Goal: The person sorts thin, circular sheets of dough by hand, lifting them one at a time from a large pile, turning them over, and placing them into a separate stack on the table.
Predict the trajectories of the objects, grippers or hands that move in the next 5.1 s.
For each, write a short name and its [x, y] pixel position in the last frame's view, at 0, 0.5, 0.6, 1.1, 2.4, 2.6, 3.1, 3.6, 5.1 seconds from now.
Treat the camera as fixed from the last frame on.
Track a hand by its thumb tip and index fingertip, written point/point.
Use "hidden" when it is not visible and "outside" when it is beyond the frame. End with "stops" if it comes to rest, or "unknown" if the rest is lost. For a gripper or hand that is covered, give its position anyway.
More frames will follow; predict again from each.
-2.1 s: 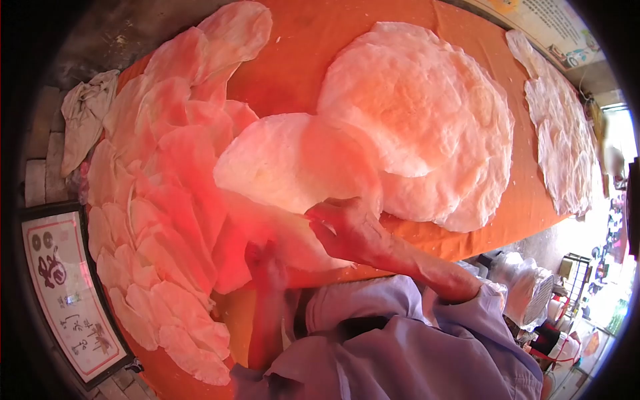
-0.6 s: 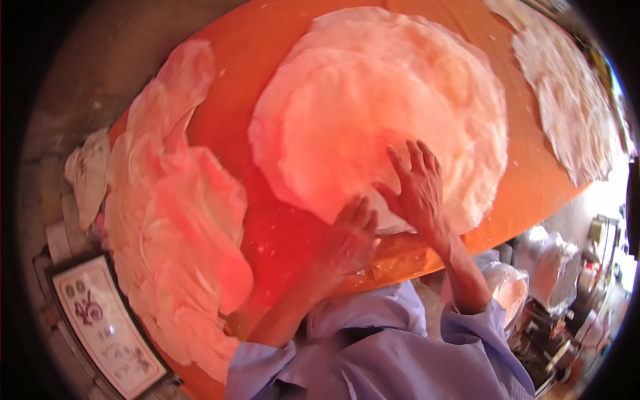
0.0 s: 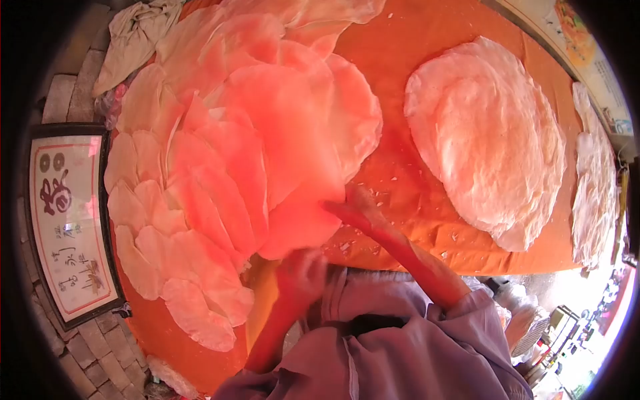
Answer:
thin round dough sheet: [288, 160] [338, 154] [424, 107] [492, 111] [492, 111] [492, 111] [492, 111] [492, 111] hidden
thin round dough sheet: hidden [239, 128] [250, 123] [242, 125] [232, 164] [229, 171] [311, 175] [519, 59] [481, 109]
thin round dough sheet: [350, 112] [350, 112] [350, 112] [350, 112] [350, 112] [350, 112] [350, 112] [350, 112] [382, 151]
left hand: [321, 259]/[317, 247] [227, 189]/[224, 183] [218, 189]/[217, 179] [250, 197]/[256, 180] [236, 197]/[232, 180] [204, 208]/[198, 187] [372, 233]/[375, 206] [331, 194]/[325, 172] [335, 210]/[336, 196]
right hand: [325, 203]/[331, 204] [391, 160]/[399, 166] [514, 99]/[514, 100] [473, 151]/[470, 139] [450, 179]/[450, 153] [362, 189]/[359, 179] [358, 168]/[351, 157] [567, 92]/[563, 73] [368, 219]/[371, 205]

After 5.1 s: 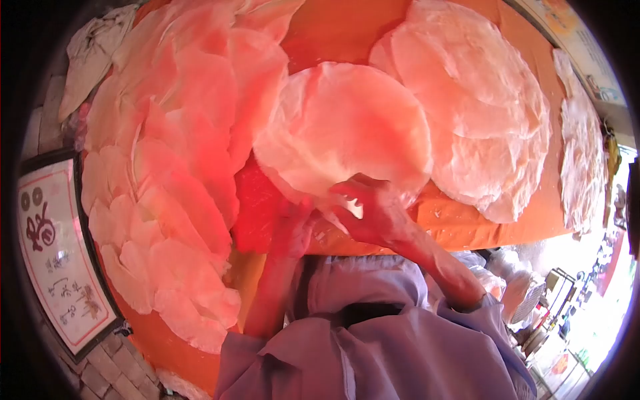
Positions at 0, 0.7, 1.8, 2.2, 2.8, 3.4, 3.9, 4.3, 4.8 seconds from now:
thin round dough sheet: [343, 132] [484, 132] hidden hidden hidden hidden hidden hidden hidden
thin round dough sheet: hidden [327, 178] [461, 98] stops
thin round dough sheet: hidden hidden [249, 78] [248, 67] [266, 92] [316, 112] [312, 113] [314, 114] [335, 107]
left hand: [301, 201]/[301, 186] [262, 224]/[263, 203] [284, 135]/[269, 111] [252, 122]/[250, 117] [335, 214]/[335, 206] [259, 186]/[275, 163] [244, 172]/[257, 156] [236, 166]/[250, 150] [271, 172]/[273, 165]
right hand: [337, 208]/[338, 193] [536, 159]/[539, 155] [491, 116]/[515, 101] [381, 78]/[380, 74] [306, 94]/[301, 93] [325, 194]/[319, 162] [324, 201]/[321, 197] [301, 198]/[301, 178] [282, 156]/[288, 152]

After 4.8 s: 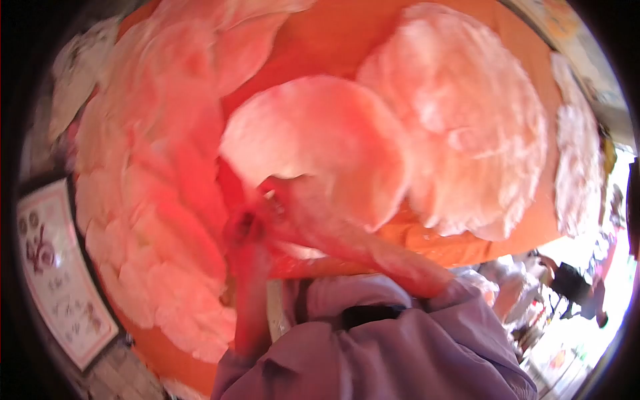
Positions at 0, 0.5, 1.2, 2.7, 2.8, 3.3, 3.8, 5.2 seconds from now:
thin round dough sheet: [318, 152] [434, 136] [510, 125] hidden hidden hidden hidden hidden
thin round dough sheet: hidden [285, 166] [389, 146] [451, 63] [451, 63] [451, 63] [451, 63] hidden
thin round dough sheet: hidden hidden hidden [310, 79] [308, 95] [317, 151] [307, 168] [539, 144]
left hand: [258, 214]/[259, 207] [215, 229]/[217, 220] [312, 105]/[331, 74] [296, 183]/[305, 164] [316, 221]/[318, 203] [243, 225]/[252, 204] [259, 223]/[284, 232] [295, 161]/[323, 127]
right hand: [266, 203]/[273, 196] [522, 111]/[516, 113] [401, 96]/[373, 109] [353, 112]/[343, 115] [348, 133]/[345, 128] [410, 178]/[421, 156] [316, 243]/[311, 205] [441, 147]/[424, 122]

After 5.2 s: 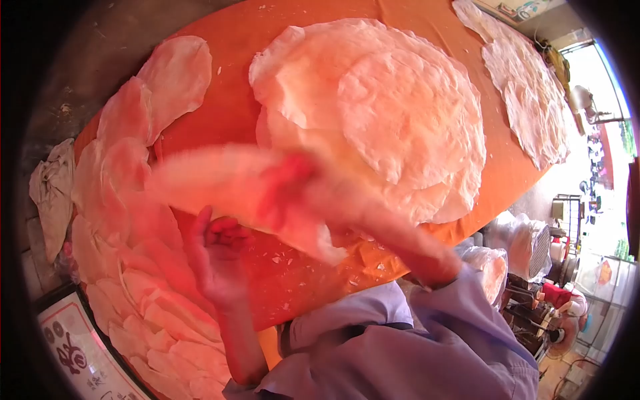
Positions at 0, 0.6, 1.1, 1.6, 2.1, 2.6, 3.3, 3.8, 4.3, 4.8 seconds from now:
thin round dough sheet: [248, 190] [344, 79] [344, 79] hidden hidden hidden hidden hidden hidden hidden
thin round dough sheet: [175, 78] [175, 78] [196, 123] [274, 66] [366, 83] [366, 83] [366, 83] [366, 83] [366, 83] hidden
thin round dough sheet: hidden [122, 120] [122, 120] [122, 120] [122, 117] [159, 111] [219, 177] [259, 189] [291, 208] [440, 134]
thin round dough sheet: hidden hidden hidden hidden hidden hidden hidden [174, 195] [238, 174] [219, 223]
left hand: [195, 246]/[211, 211] [186, 134]/[182, 124] [221, 194]/[222, 170] [149, 152]/[145, 147] [150, 126]/[142, 121] [159, 190]/[155, 170] [254, 223]/[249, 209] [147, 243]/[147, 227] [255, 220]/[259, 214] [157, 288]/[154, 271]
right hand: [283, 190]/[270, 174] [424, 121]/[431, 116] [285, 137]/[280, 137] outside [355, 135]/[341, 112] [278, 148]/[267, 155] [265, 181]/[258, 177] [299, 184]/[291, 176] [305, 182]/[297, 177] [505, 73]/[493, 57]

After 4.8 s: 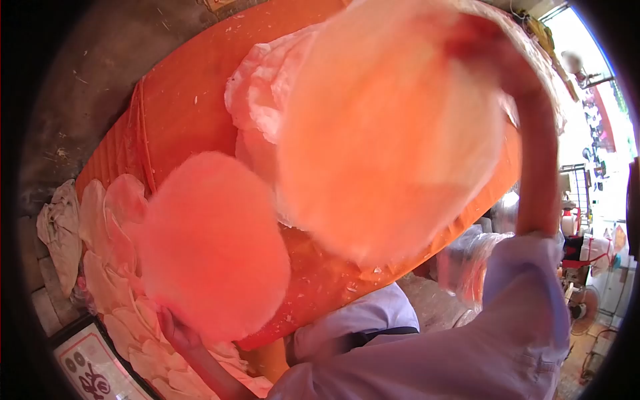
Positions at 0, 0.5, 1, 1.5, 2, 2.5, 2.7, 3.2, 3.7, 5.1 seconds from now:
thin round dough sheet: [390, 130] [427, 67] hidden hidden hidden hidden hidden hidden hidden hidden
thin round dough sheet: [215, 245] [199, 250] [342, 123] [336, 132] [336, 132] [336, 132] [336, 132] [336, 132] [336, 132] hidden
thin round dough sheet: hidden hidden hidden [196, 336] [196, 336] [198, 370] [200, 349] [199, 340] [188, 348] [325, 153]
thin round dough sheet: hidden hidden hidden hidden hidden [236, 385] [223, 377] [223, 380] [239, 384] hidden
left hand: [162, 311]/[159, 296] [115, 226]/[111, 195] [267, 201]/[267, 191] [246, 340]/[241, 335] [246, 399]/outside outside outside [210, 381]/[196, 382] [214, 399]/[204, 398] [243, 309]/[237, 301]
right hand: [461, 46]/[443, 32] [414, 118]/[403, 96] [398, 171]/[397, 154] [242, 310]/[239, 305] [207, 354]/[200, 337] [202, 372]/[204, 369] [207, 355]/[208, 353] [200, 336]/[193, 318] [194, 342]/[201, 339] [311, 290]/[305, 270]

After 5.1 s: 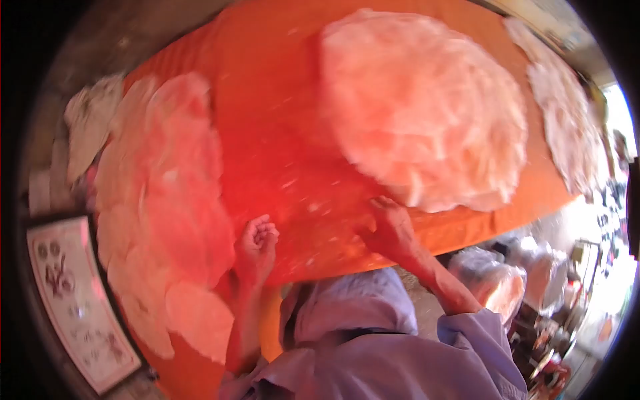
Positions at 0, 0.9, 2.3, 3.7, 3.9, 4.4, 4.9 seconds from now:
thin round dough sheet: hidden [160, 249] [205, 213] [530, 44] [525, 77] [511, 94] hidden
thin round dough sheet: [200, 318] [180, 321] [175, 258] [196, 228] [216, 200] [409, 72] [386, 84]
left hand: [272, 230]/[268, 219] [207, 313]/[202, 309] [206, 249]/[203, 241] [147, 244]/[146, 234] [143, 216]/[133, 189] [274, 129]/[286, 121] [322, 157]/[333, 148]
right hand: [358, 227]/[360, 203] [179, 252]/[186, 249] [238, 222]/[237, 222] [577, 42]/[571, 32] [514, 105]/[510, 93] [495, 145]/[500, 133] [377, 172]/[372, 152]

